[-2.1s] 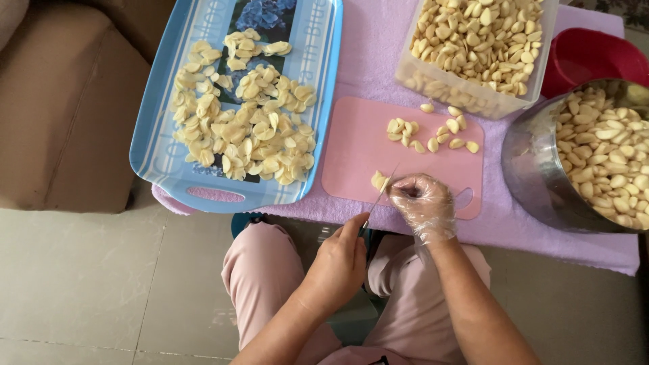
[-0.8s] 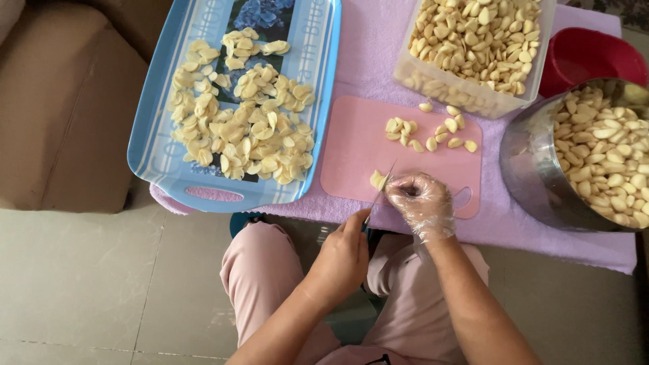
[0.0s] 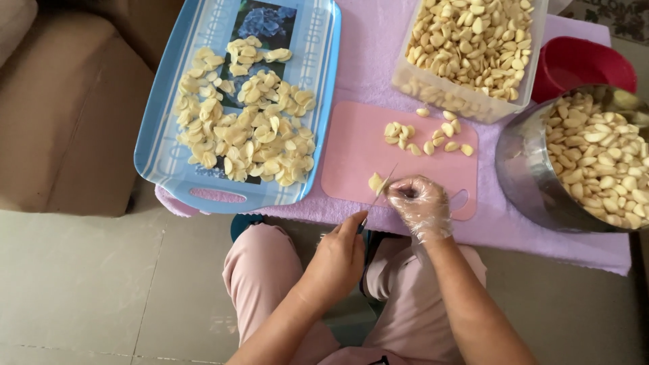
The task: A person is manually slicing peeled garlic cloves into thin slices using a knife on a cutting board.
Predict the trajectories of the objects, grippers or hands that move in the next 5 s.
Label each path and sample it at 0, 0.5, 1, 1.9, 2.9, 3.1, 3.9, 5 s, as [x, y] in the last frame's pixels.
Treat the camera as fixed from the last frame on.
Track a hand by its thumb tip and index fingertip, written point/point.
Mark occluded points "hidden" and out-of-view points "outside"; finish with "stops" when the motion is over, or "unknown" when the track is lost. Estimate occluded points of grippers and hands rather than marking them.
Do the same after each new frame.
small knife with dark handle: [372, 205] [371, 207] [372, 206] [373, 203] [367, 205] [368, 205] [359, 197] [357, 199]
peeled garlic clove: [381, 185] [381, 185] [381, 186] [379, 185] [377, 184] [377, 183] [377, 177] [360, 169]
left hand: [357, 244]/[364, 215] [357, 246]/[365, 217] [359, 246]/[366, 216] [362, 239]/[367, 211] [352, 236]/[364, 212] [355, 238]/[365, 212] [345, 235]/[349, 206] [343, 236]/[350, 212]
right hand: [391, 195]/[393, 192] [392, 195]/[393, 191] [391, 196]/[393, 192] [391, 196]/[392, 192] [386, 196]/[390, 189] [388, 195]/[391, 189] [389, 194]/[394, 190] [381, 180]/[378, 175]

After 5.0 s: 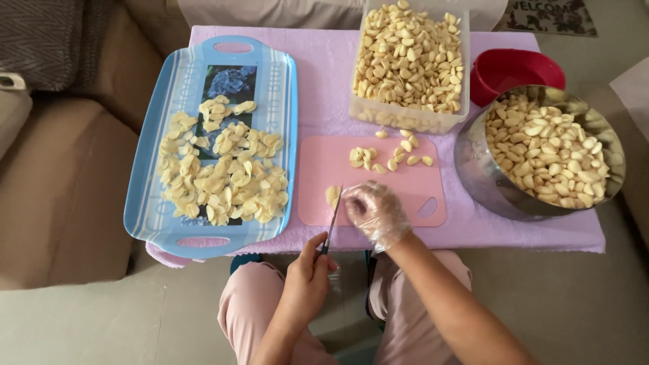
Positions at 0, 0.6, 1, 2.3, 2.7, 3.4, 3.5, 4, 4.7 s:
small knife with dark handle: [332, 224] [334, 223] [336, 223] [339, 234] [340, 235] [345, 232] [345, 231] [345, 229] [344, 223]
peeled garlic clove: [400, 157] [397, 159] [369, 200] [359, 204] stops
left hand: [323, 260]/[327, 237] [326, 263]/[330, 239] [325, 264]/[330, 240] [329, 274]/[330, 244] [329, 277]/[330, 246] [335, 279]/[334, 242] [335, 277]/[335, 240] [335, 277]/[335, 240] [335, 265]/[336, 235]
right hand: [351, 202]/[347, 199] [403, 168]/[394, 157] [373, 210]/[367, 195] [367, 212]/[369, 203] stops

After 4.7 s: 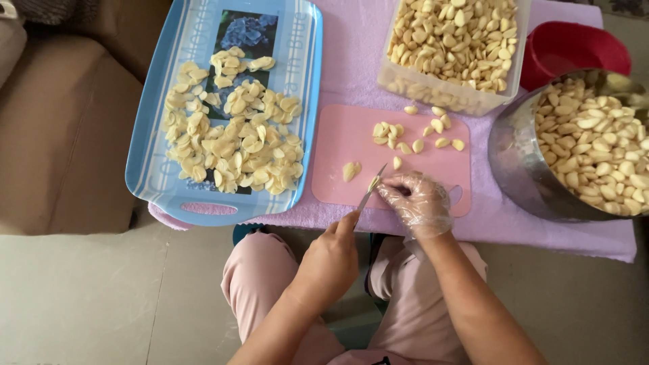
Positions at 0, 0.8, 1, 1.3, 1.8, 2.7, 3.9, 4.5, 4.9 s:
left hand: [349, 245]/[353, 214] [343, 239]/[354, 214] [340, 239]/[350, 213] [341, 247]/[348, 217] [343, 248]/[351, 219] [355, 230]/[361, 206] [345, 239]/[356, 212] [347, 238]/[358, 211] [356, 228]/[363, 204]

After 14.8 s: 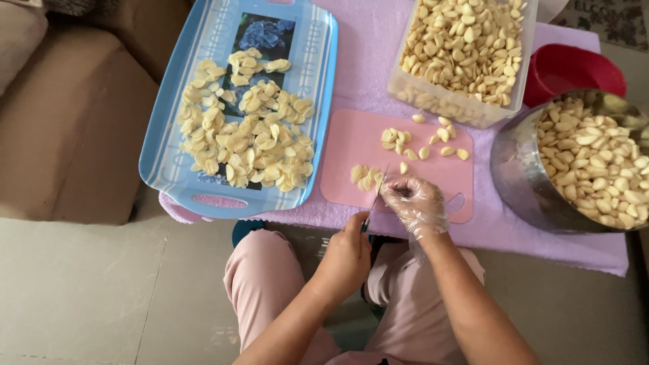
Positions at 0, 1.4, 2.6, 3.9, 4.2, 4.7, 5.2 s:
small knife with dark handle: [372, 205] [368, 200] [292, 173] hidden [310, 145] [372, 190] [323, 186]
left hand: [362, 241]/[366, 214] [345, 243]/[353, 211] [279, 211]/[291, 174] [235, 158]/[238, 145] [288, 178]/[298, 155] [348, 225]/[356, 204] [310, 238]/[310, 209]
right hand: [387, 194]/[389, 192] [391, 153]/[387, 145] [320, 143]/[319, 138] [494, 186]/[498, 164] [631, 172]/[644, 151] [482, 222]/[479, 205] [413, 176]/[409, 164]

